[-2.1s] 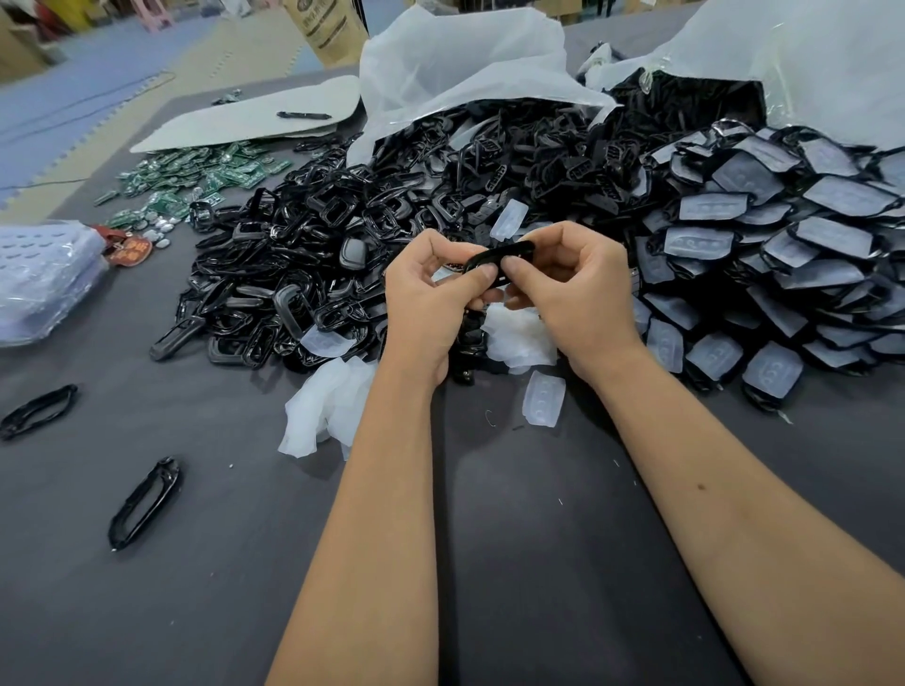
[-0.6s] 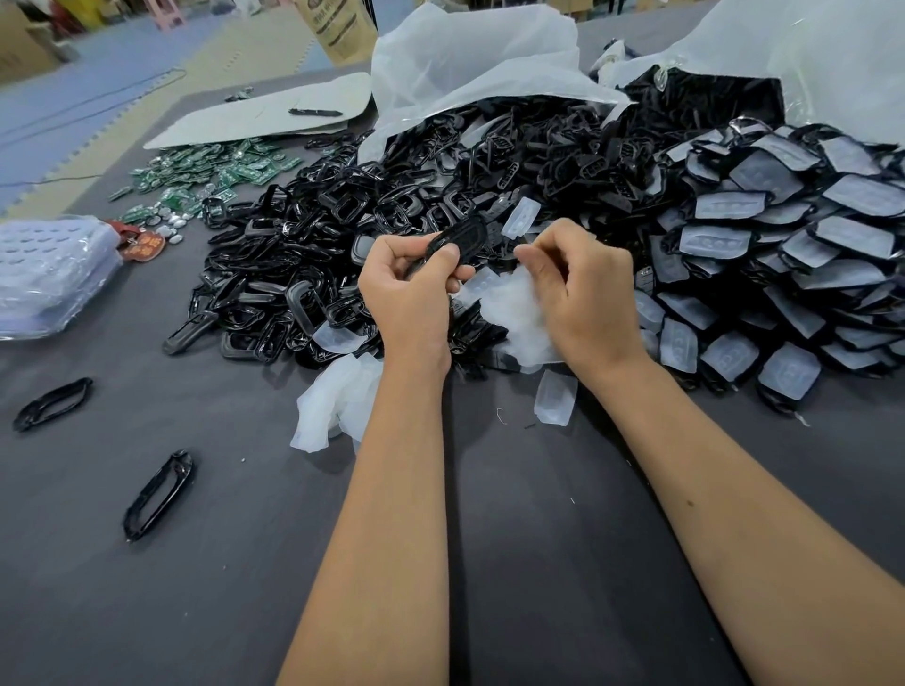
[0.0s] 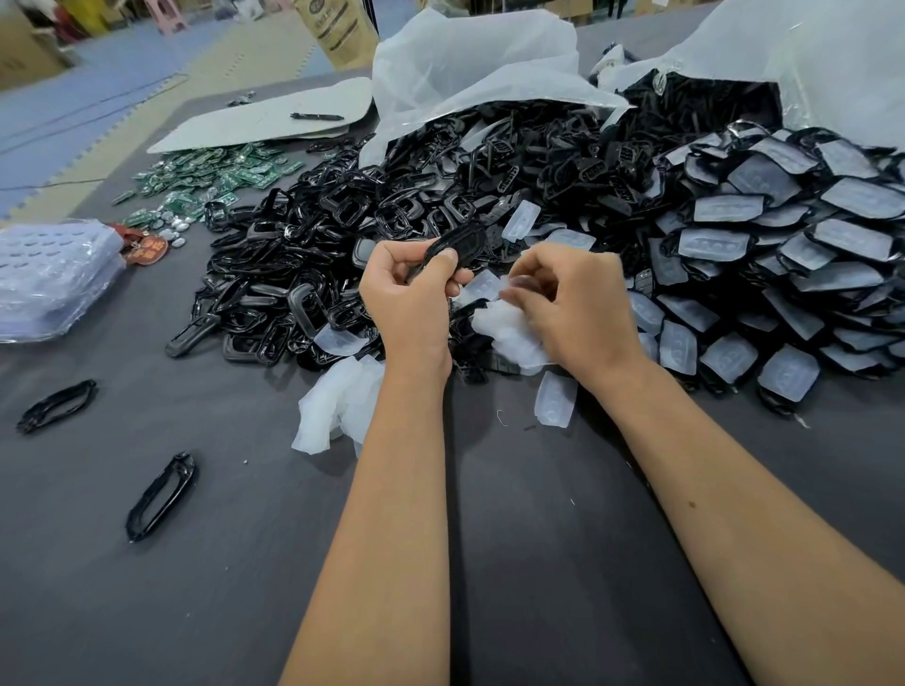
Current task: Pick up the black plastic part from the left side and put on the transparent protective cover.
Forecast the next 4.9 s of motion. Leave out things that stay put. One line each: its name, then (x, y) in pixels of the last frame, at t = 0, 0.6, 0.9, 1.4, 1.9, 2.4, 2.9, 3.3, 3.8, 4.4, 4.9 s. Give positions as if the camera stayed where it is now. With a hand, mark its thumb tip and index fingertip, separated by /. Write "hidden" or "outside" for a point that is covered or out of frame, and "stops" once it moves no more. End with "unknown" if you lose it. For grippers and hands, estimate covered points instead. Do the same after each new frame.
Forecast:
black plastic key fob shell: (455, 248) (466, 247) (469, 247) (468, 245) (487, 254) (506, 252) (512, 260) (510, 264) (516, 264) stops
translucent protective cover: (518, 287) (538, 275) (521, 246) (505, 252) (508, 254) (505, 265) (512, 262) (510, 267) (516, 267) stops
left hand: (449, 261)/(433, 257) (457, 261)/(451, 239) (458, 261)/(454, 241) (459, 262)/(456, 241) (482, 266)/(478, 244) (466, 245)/(497, 240) (494, 267)/(506, 245) (497, 269)/(507, 250) stops
right hand: (502, 291)/(510, 285) (546, 220)/(524, 245) (540, 237)/(529, 244) (528, 237)/(524, 252) (525, 249)/(528, 247) (517, 249)/(532, 256) (529, 240)/(541, 252) (524, 248)/(541, 257) (519, 261)/(533, 260) (529, 261)/(525, 251) (526, 260)/(524, 249)

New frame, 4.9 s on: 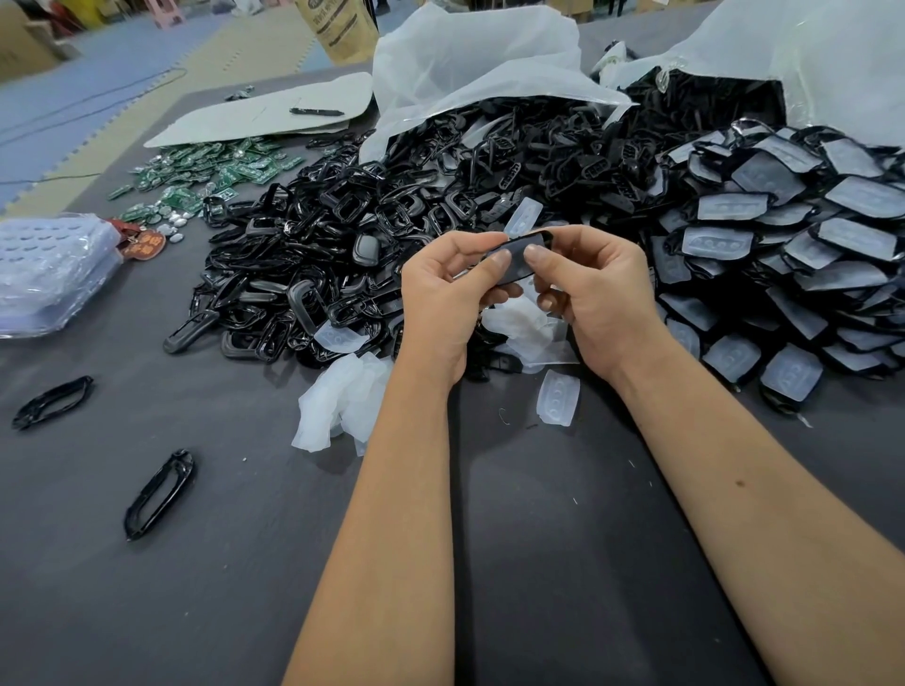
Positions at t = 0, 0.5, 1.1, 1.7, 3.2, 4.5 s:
black plastic key fob shell: (518, 256) (509, 253) (520, 264) (520, 270) (501, 243) (736, 182)
translucent protective cover: (519, 257) (509, 255) (520, 265) (520, 271) hidden (737, 175)
left hand: (504, 263)/(504, 250) (504, 264)/(495, 250) (508, 274)/(508, 255) (509, 279)/(511, 262) (486, 248)/(496, 249) (684, 208)/(711, 154)
right hand: (528, 257)/(527, 246) (539, 246)/(548, 234) (548, 253)/(539, 251) (537, 264)/(537, 261) (523, 256)/(512, 239) (801, 176)/(766, 149)

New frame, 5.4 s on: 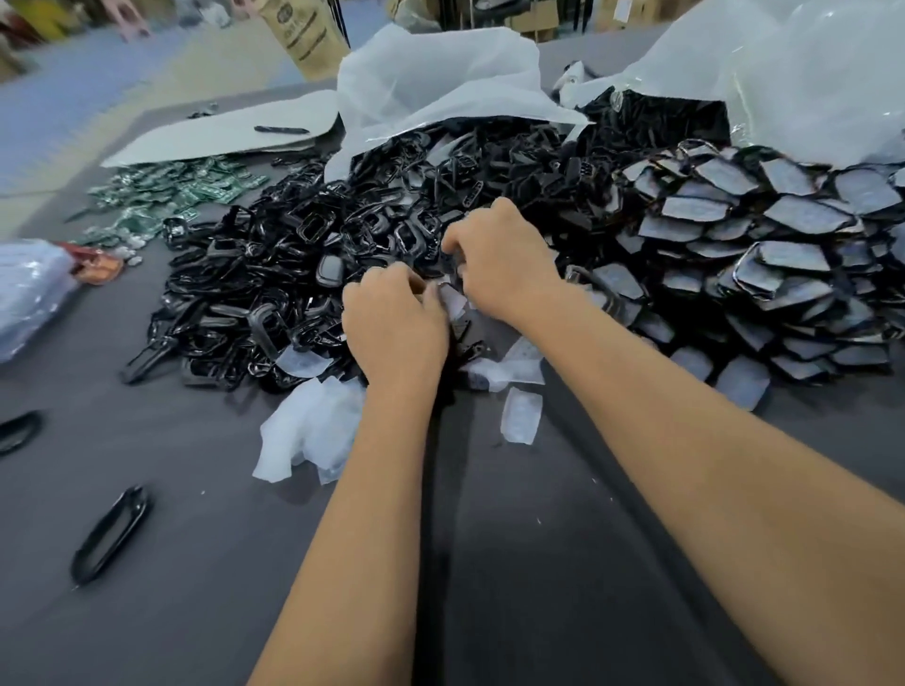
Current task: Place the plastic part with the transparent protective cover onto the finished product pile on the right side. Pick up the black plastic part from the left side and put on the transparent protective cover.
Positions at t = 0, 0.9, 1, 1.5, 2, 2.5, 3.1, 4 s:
black plastic key fob shell: hidden (383, 278) (391, 276) (420, 260) (445, 274) (442, 285) (438, 282) (452, 279)
small black button insert: hidden hidden (454, 283) (455, 280) (462, 281) (455, 298) (455, 302) (483, 268)
left hand: (429, 278)/(418, 286) (384, 261)/(381, 286) (403, 254)/(394, 285) (416, 267)/(405, 259) (408, 290)/(417, 267) (416, 296)/(426, 277) (413, 303)/(424, 275) (426, 297)/(435, 274)
right hand: (474, 254)/(453, 243) (439, 284)/(453, 262) (449, 283)/(461, 261) (475, 285)/(469, 280) (478, 282)/(484, 292) (455, 312)/(466, 297) (456, 306)/(459, 287) (490, 286)/(474, 263)

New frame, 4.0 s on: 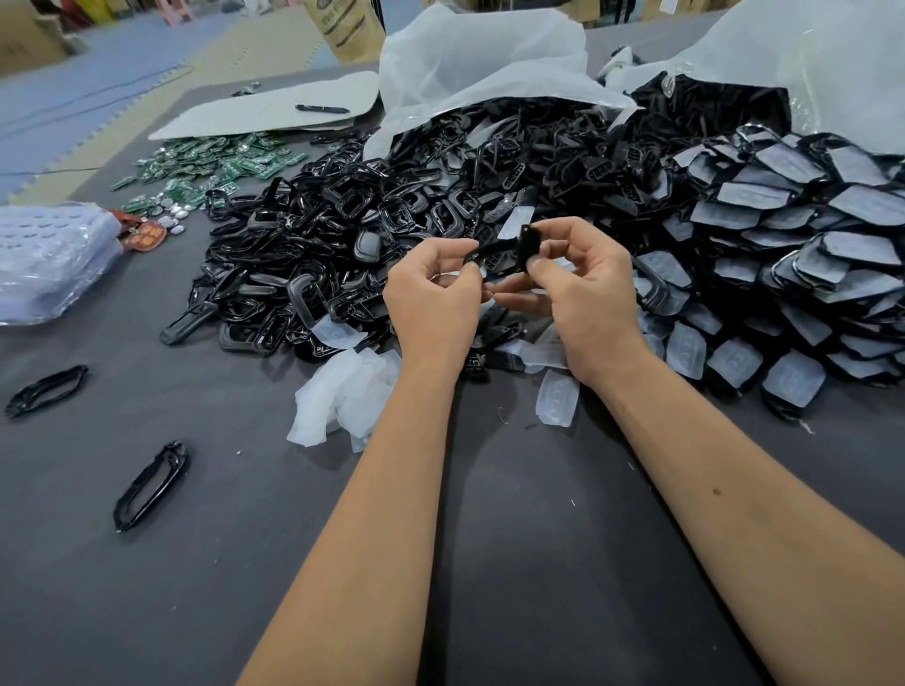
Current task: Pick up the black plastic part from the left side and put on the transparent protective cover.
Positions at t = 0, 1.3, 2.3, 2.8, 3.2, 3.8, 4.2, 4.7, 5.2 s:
black plastic key fob shell: (495, 256) (501, 259) (505, 255) (505, 257) (498, 252) (439, 242) (475, 244) (495, 264) (505, 266)
small black button insert: (527, 246) (503, 266) (508, 258) (509, 259) (502, 254) (442, 242) (478, 244) hidden hidden
translucent protective cover: hidden hidden hidden hidden hidden (542, 260) (535, 261) (511, 257) (506, 269)
glossy black plastic frame: (649, 286) (649, 286) (638, 280) (633, 277) hidden hidden hidden hidden hidden
left hand: (466, 273)/(477, 250) (484, 267)/(482, 256) (496, 264)/(482, 258) (497, 262)/(484, 256) (490, 260)/(477, 255) (435, 247)/(428, 236) (464, 252)/(461, 224) (498, 270)/(501, 246) (472, 256)/(509, 247)
right hand: (534, 265)/(520, 240) (521, 257)/(534, 261) (551, 228)/(568, 231) (620, 290)/(627, 259) (607, 292)/(606, 252) (524, 281)/(550, 270) (548, 240)/(540, 239) (532, 253)/(541, 253) (526, 253)/(534, 264)

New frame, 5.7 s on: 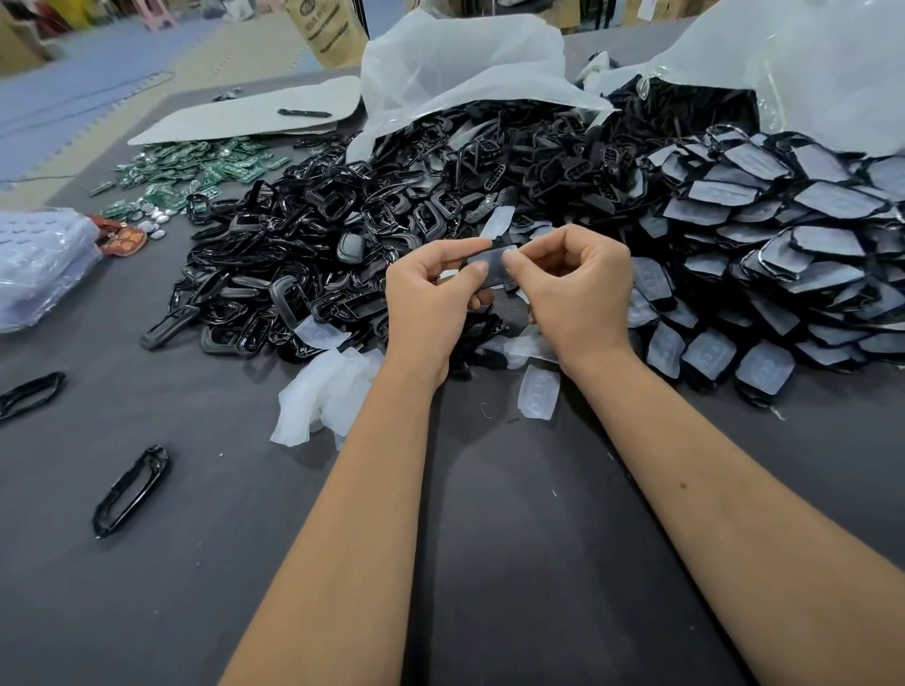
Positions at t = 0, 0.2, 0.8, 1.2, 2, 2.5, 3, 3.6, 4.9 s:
black plastic key fob shell: (492, 266) (490, 266) (505, 262) (504, 263) (497, 260) (496, 267) (493, 268) (495, 267) (473, 250)
left hand: (480, 268)/(489, 246) (477, 268)/(487, 247) (491, 269)/(499, 248) (491, 267)/(500, 248) (482, 265)/(487, 248) (476, 265)/(487, 252) (478, 267)/(485, 253) (483, 266)/(489, 252) (449, 243)/(460, 239)
right hand: (509, 250)/(519, 260) (507, 251)/(518, 262) (499, 256)/(507, 257) (513, 254)/(507, 256) (531, 240)/(502, 255) (527, 252)/(504, 245) (525, 256)/(503, 247) (512, 260)/(497, 252) (493, 268)/(491, 241)

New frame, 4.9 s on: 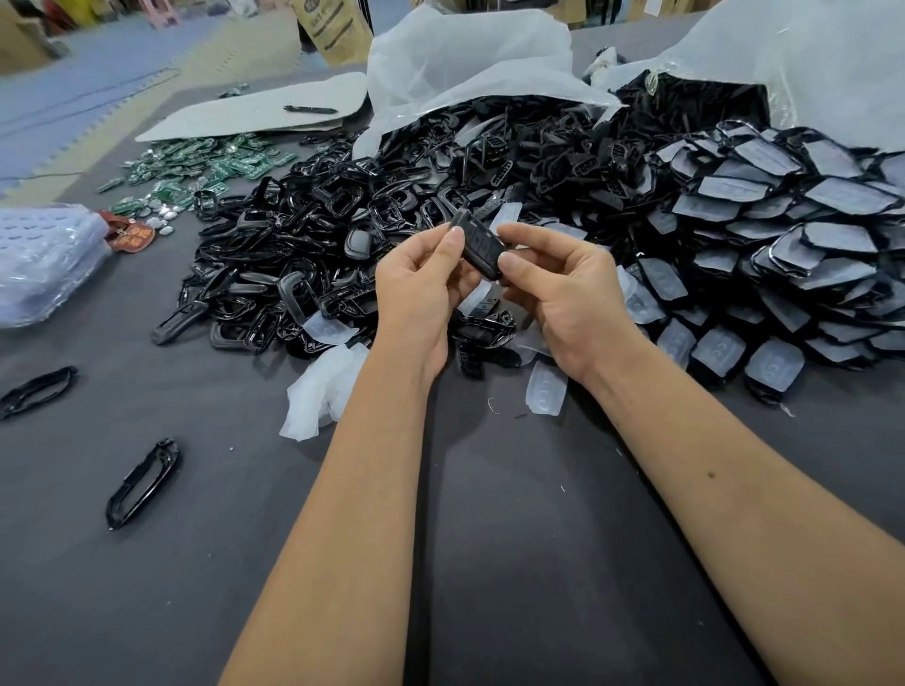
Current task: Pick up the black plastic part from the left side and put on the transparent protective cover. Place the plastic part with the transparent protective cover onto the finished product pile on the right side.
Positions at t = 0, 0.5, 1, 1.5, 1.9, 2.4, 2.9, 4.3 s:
black plastic key fob shell: (481, 246) (483, 243) (483, 243) (489, 230) (681, 140) (761, 143) (774, 170) (774, 170)
left hand: (457, 240)/(468, 236) (456, 235)/(465, 239) (460, 237)/(470, 240) (465, 226)/(476, 226) (628, 159)/(635, 128) (685, 174)/(702, 160) (443, 261)/(430, 220) (429, 214)/(423, 200)
right hand: (501, 265)/(499, 237) (501, 264)/(503, 236) (503, 262)/(507, 238) (513, 251)/(518, 214) (728, 152)/(701, 125) (822, 145)/(775, 131) (509, 244)/(478, 230) (512, 238)/(493, 251)

